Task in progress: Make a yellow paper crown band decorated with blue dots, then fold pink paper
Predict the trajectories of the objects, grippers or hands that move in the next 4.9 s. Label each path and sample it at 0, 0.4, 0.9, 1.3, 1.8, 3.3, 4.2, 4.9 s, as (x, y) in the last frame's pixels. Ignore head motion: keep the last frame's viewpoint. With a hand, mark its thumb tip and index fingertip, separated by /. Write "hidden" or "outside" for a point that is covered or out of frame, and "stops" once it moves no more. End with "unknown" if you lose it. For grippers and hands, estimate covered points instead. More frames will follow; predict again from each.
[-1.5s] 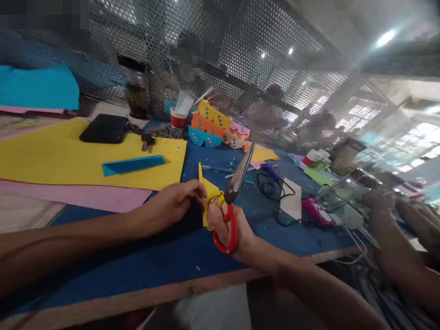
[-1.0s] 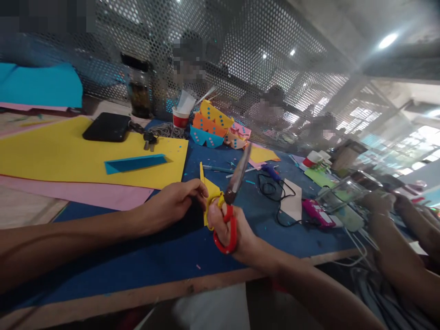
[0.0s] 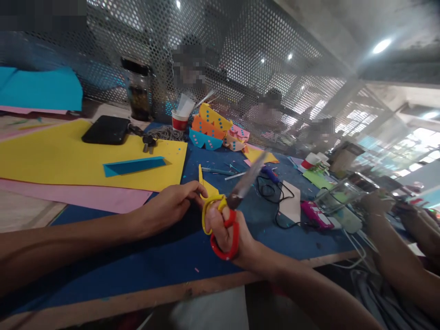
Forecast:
scissors with red and yellow handles: (232, 202) (232, 199) (235, 198) (228, 198) (226, 199) (224, 200) (241, 178) (230, 164)
folded yellow paper cutout: (208, 192) (207, 193) (208, 194) (208, 192) (208, 191) (207, 191) (210, 200) (209, 203)
left hand: (186, 206)/(207, 199) (187, 203)/(206, 199) (186, 203)/(206, 199) (186, 205)/(206, 199) (187, 203)/(206, 198) (186, 205)/(206, 197) (205, 225)/(211, 218) (196, 223)/(209, 227)
right hand: (208, 211)/(208, 224) (210, 209)/(212, 224) (211, 207)/(213, 222) (209, 208)/(211, 220) (207, 210)/(210, 225) (206, 212)/(209, 227) (224, 179)/(234, 190) (233, 167)/(236, 165)

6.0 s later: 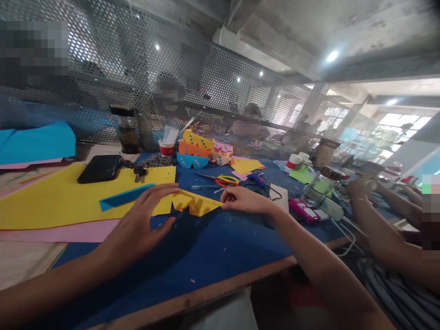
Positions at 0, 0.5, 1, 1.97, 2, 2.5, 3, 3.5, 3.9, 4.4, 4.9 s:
left hand: (173, 214)/(179, 190) (196, 230)/(209, 219) (195, 228)/(207, 218) (195, 229)/(207, 221) (195, 229)/(207, 221) (193, 228)/(209, 222) (191, 232)/(210, 223) (191, 233)/(210, 225) stops
right hand: (222, 208)/(222, 205) (220, 220)/(220, 218) (219, 226)/(213, 222) (216, 228)/(211, 223) (215, 228)/(210, 223) (213, 228)/(210, 224) (212, 228)/(210, 226) (209, 226)/(213, 226) (208, 223)/(213, 224) (208, 222)/(212, 224) (211, 230)/(211, 226)

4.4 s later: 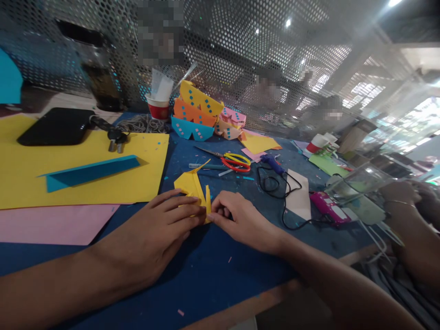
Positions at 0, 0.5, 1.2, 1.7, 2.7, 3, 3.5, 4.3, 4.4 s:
right hand: (208, 215)/(214, 217) (212, 227)/(213, 222) (211, 222)/(211, 223) (210, 221)/(220, 224) (208, 216)/(212, 217) (210, 216)/(212, 215) stops

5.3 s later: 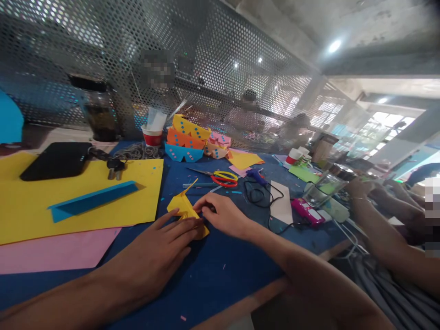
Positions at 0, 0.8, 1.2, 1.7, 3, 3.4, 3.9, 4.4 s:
scissors with red and yellow handles: (214, 175) (215, 176) (232, 162) (230, 196) (233, 205) (227, 206) (226, 209) (231, 210)
right hand: (205, 209)/(195, 212) (223, 181)/(220, 177) (237, 174)/(239, 173) (212, 206)/(216, 220) (215, 211)/(217, 228) (210, 216)/(212, 230) (207, 221)/(209, 234) (204, 225)/(209, 238)

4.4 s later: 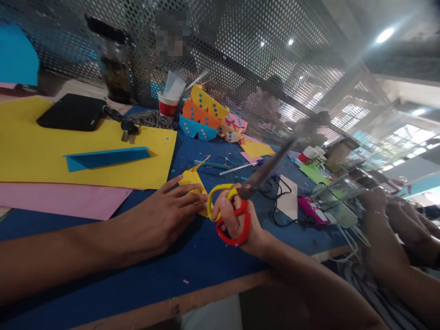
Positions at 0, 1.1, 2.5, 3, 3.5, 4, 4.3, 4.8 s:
right hand: (213, 202)/(215, 216) (222, 195)/(220, 212) (223, 194)/(221, 213) (221, 195)/(219, 213) (222, 194)/(220, 212) (222, 194)/(219, 213) (216, 198)/(215, 216) (215, 198)/(213, 218)

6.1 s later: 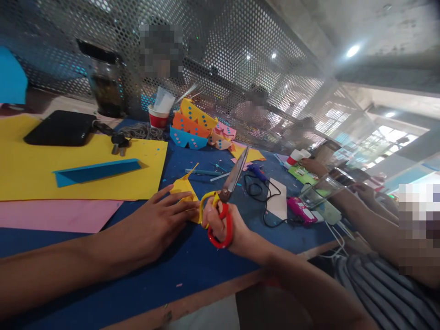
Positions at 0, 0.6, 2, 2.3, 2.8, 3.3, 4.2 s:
scissors with red and yellow handles: (225, 196) (231, 193) (216, 161) stops
folded yellow paper cutout: (187, 195) (187, 195) (187, 207) (186, 206) (186, 210) (185, 209) (194, 213)
left hand: (181, 220)/(201, 218) (183, 220)/(203, 216) (179, 191)/(182, 184) (182, 191)/(184, 183) (184, 194)/(185, 185) stops
right hand: (207, 205)/(206, 222) (210, 201)/(208, 221) (208, 186)/(206, 187) (198, 192)/(194, 193) (202, 206)/(195, 217) (194, 193)/(195, 189) (193, 196)/(190, 195)

